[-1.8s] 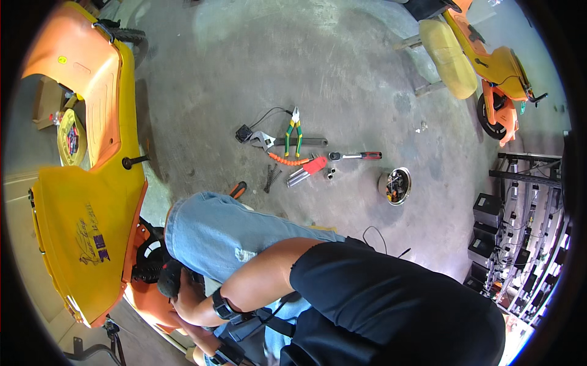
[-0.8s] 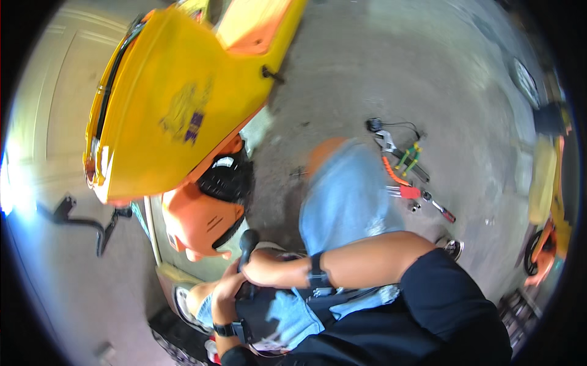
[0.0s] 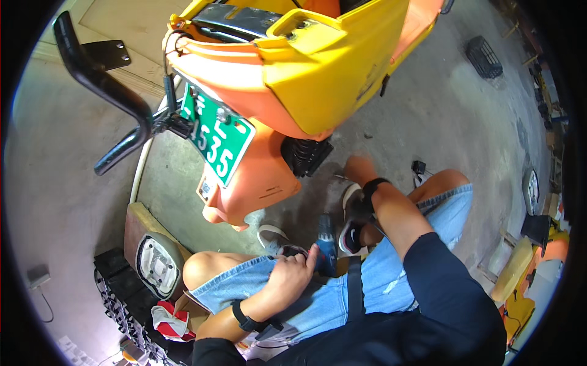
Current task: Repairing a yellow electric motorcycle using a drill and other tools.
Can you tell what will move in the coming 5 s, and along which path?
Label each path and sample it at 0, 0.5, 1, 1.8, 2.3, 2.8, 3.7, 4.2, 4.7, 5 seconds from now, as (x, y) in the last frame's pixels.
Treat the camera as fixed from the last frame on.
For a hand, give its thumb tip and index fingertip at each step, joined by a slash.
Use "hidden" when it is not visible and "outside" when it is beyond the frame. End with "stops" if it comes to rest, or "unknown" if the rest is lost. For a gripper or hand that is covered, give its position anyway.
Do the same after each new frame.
blue and black cordless drill: (326, 251) (314, 250) (330, 233) (333, 235) hidden hidden (288, 236) (285, 231) (298, 220) (313, 237)
left hand: (301, 269)/(313, 246) (293, 269)/(301, 246) (302, 254)/(317, 230) (304, 263)/(313, 233) (288, 257)/(296, 227) (284, 243)/(285, 221) (289, 238)/(291, 218) (282, 241)/(283, 213) (287, 238)/(286, 218) (307, 254)/(309, 234)
right hand: (346, 171)/(350, 166) (345, 176)/(350, 174) (339, 179)/(340, 174) (326, 180)/(329, 179) (298, 180)/(303, 178) (313, 184)/(309, 175) (301, 174)/(297, 166) (291, 172)/(294, 168) (317, 193)/(299, 201) (333, 214)/(317, 219)

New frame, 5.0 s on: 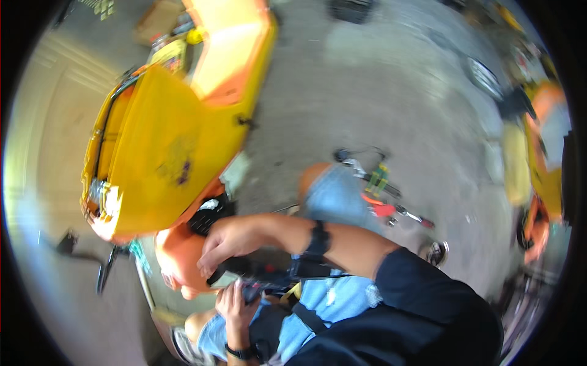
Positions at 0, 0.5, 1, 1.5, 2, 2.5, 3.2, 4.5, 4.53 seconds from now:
blue and black cordless drill: (249, 279) (252, 261) (213, 244) (212, 248) (226, 229) (219, 288) (222, 288) (226, 283) (226, 283)
left hand: (257, 292)/(238, 279) (254, 288)/(241, 266) (231, 276)/(199, 262) (232, 271)/(193, 262) (256, 267)/(201, 254) (198, 303)/(146, 265) (187, 282)/(183, 283) (179, 279)/(187, 278) (179, 280)/(187, 278)
right hand: (204, 268)/(210, 272) (216, 211)/(205, 225) (223, 263)/(209, 237) (217, 247)/(199, 230) (232, 269)/(205, 243) (255, 272)/(229, 293) (251, 275)/(228, 292) (251, 301)/(246, 297) (251, 301)/(246, 297)

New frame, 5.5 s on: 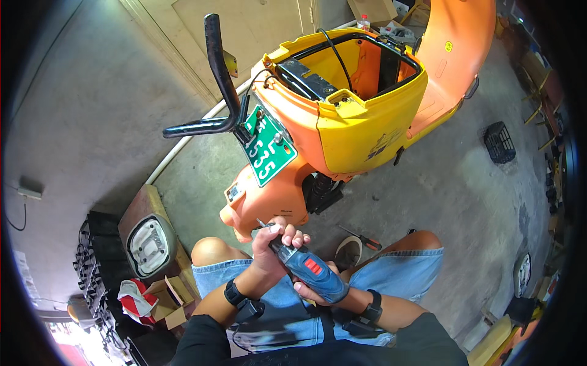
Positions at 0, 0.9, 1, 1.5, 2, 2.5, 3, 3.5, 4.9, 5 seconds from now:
blue and black cordless drill: (310, 269) (293, 275) (294, 277) (290, 270) (293, 269) (338, 241) (360, 225) (326, 250) stops
left hand: (275, 225)/(279, 231) (272, 222)/(273, 231) (272, 225)/(271, 235) (267, 221)/(268, 228) (266, 217)/(268, 226) (273, 217)/(302, 208) (295, 227)/(322, 220) (278, 217)/(300, 207) (296, 232)/(294, 226) (296, 232)/(294, 227)
right hand: (300, 286)/(296, 273) (307, 267)/(297, 246) (306, 271)/(296, 248) (301, 268)/(295, 243) (301, 276)/(299, 247) (328, 263)/(318, 255) (365, 243)/(336, 221) (324, 271)/(305, 263) (336, 270)/(317, 269) (337, 270)/(316, 268)

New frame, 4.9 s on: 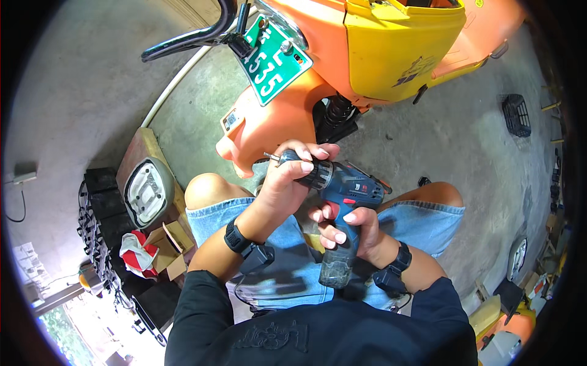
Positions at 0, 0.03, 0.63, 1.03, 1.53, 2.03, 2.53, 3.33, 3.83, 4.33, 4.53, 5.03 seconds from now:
blue and black cordless drill: (343, 192) (343, 192) (345, 193) (346, 189) (300, 180) (265, 171) (271, 156) (217, 167) (213, 167) (226, 163) (217, 154) (246, 148)
left hand: (308, 166)/(305, 159) (307, 166)/(305, 160) (311, 177)/(307, 167) (316, 183)/(326, 131) (291, 160)/(289, 145) (248, 178)/(229, 152) (253, 172)/(255, 124) (239, 180)/(264, 160) (241, 165)/(249, 148) (260, 167)/(265, 151) (242, 156)/(249, 140) (270, 152)/(278, 145)
right hand: (353, 217)/(330, 214) (354, 217)/(330, 213) (359, 212)/(336, 215) (369, 201)/(338, 210) (349, 188)/(316, 213) (321, 226)/(336, 170) (320, 226)/(339, 178) (294, 226)/(300, 214) (290, 203)/(297, 190) (301, 218)/(304, 202) (311, 211)/(306, 183) (314, 208)/(314, 195)

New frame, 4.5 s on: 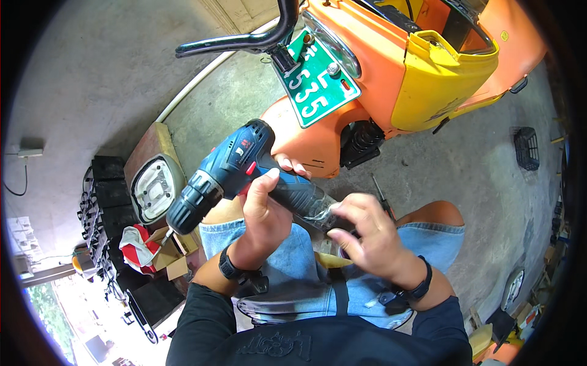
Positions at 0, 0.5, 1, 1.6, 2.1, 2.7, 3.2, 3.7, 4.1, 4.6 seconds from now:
blue and black cordless drill: (248, 169) (275, 165) (295, 167) (308, 170) (311, 170) (310, 171) (306, 176) (287, 183) (292, 186) (299, 187)
left hand: (275, 175)/(283, 159) (300, 173)/(309, 166) (318, 179)/(322, 177) (331, 185)/(304, 155) (327, 194)/(287, 150) (325, 194)/(284, 154) (321, 200)/(295, 161) (291, 204)/(307, 198) (296, 206)/(313, 201) (307, 206)/(320, 204)
right hand: (334, 235)/(335, 209) (336, 232)/(339, 220) (334, 243)/(343, 236) (327, 233)/(340, 221) (329, 243)/(338, 239) (330, 243)/(337, 238) (347, 225)/(349, 221) (320, 267)/(313, 244) (321, 275)/(320, 260) (326, 278)/(321, 251)

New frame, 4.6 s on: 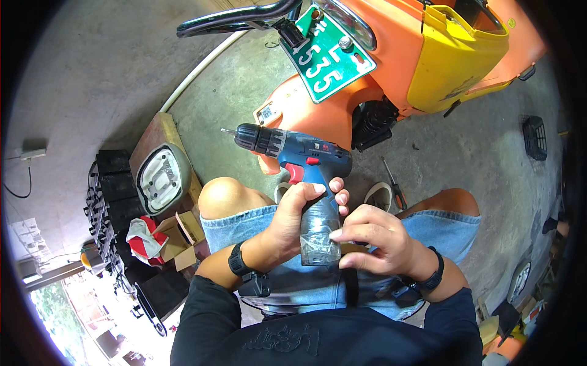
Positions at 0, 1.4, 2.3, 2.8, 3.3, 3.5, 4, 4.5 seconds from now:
blue and black cordless drill: (312, 167) (309, 164) (319, 168) (340, 165) (352, 165) (350, 162) (358, 154) (366, 167)
left hand: (321, 187)/(334, 186) (332, 188)/(319, 163) (334, 192)/(317, 154) (349, 194)/(306, 146) (354, 197)/(322, 144) (352, 193)/(320, 142) (361, 183)/(327, 141) (371, 201)/(332, 160)
right hand: (341, 265)/(337, 236) (341, 243)/(348, 235) (340, 231)/(344, 233) (342, 244)/(353, 229) (355, 238)/(359, 231) (355, 235)/(357, 230) (361, 227)/(365, 223) (373, 246)/(382, 241)

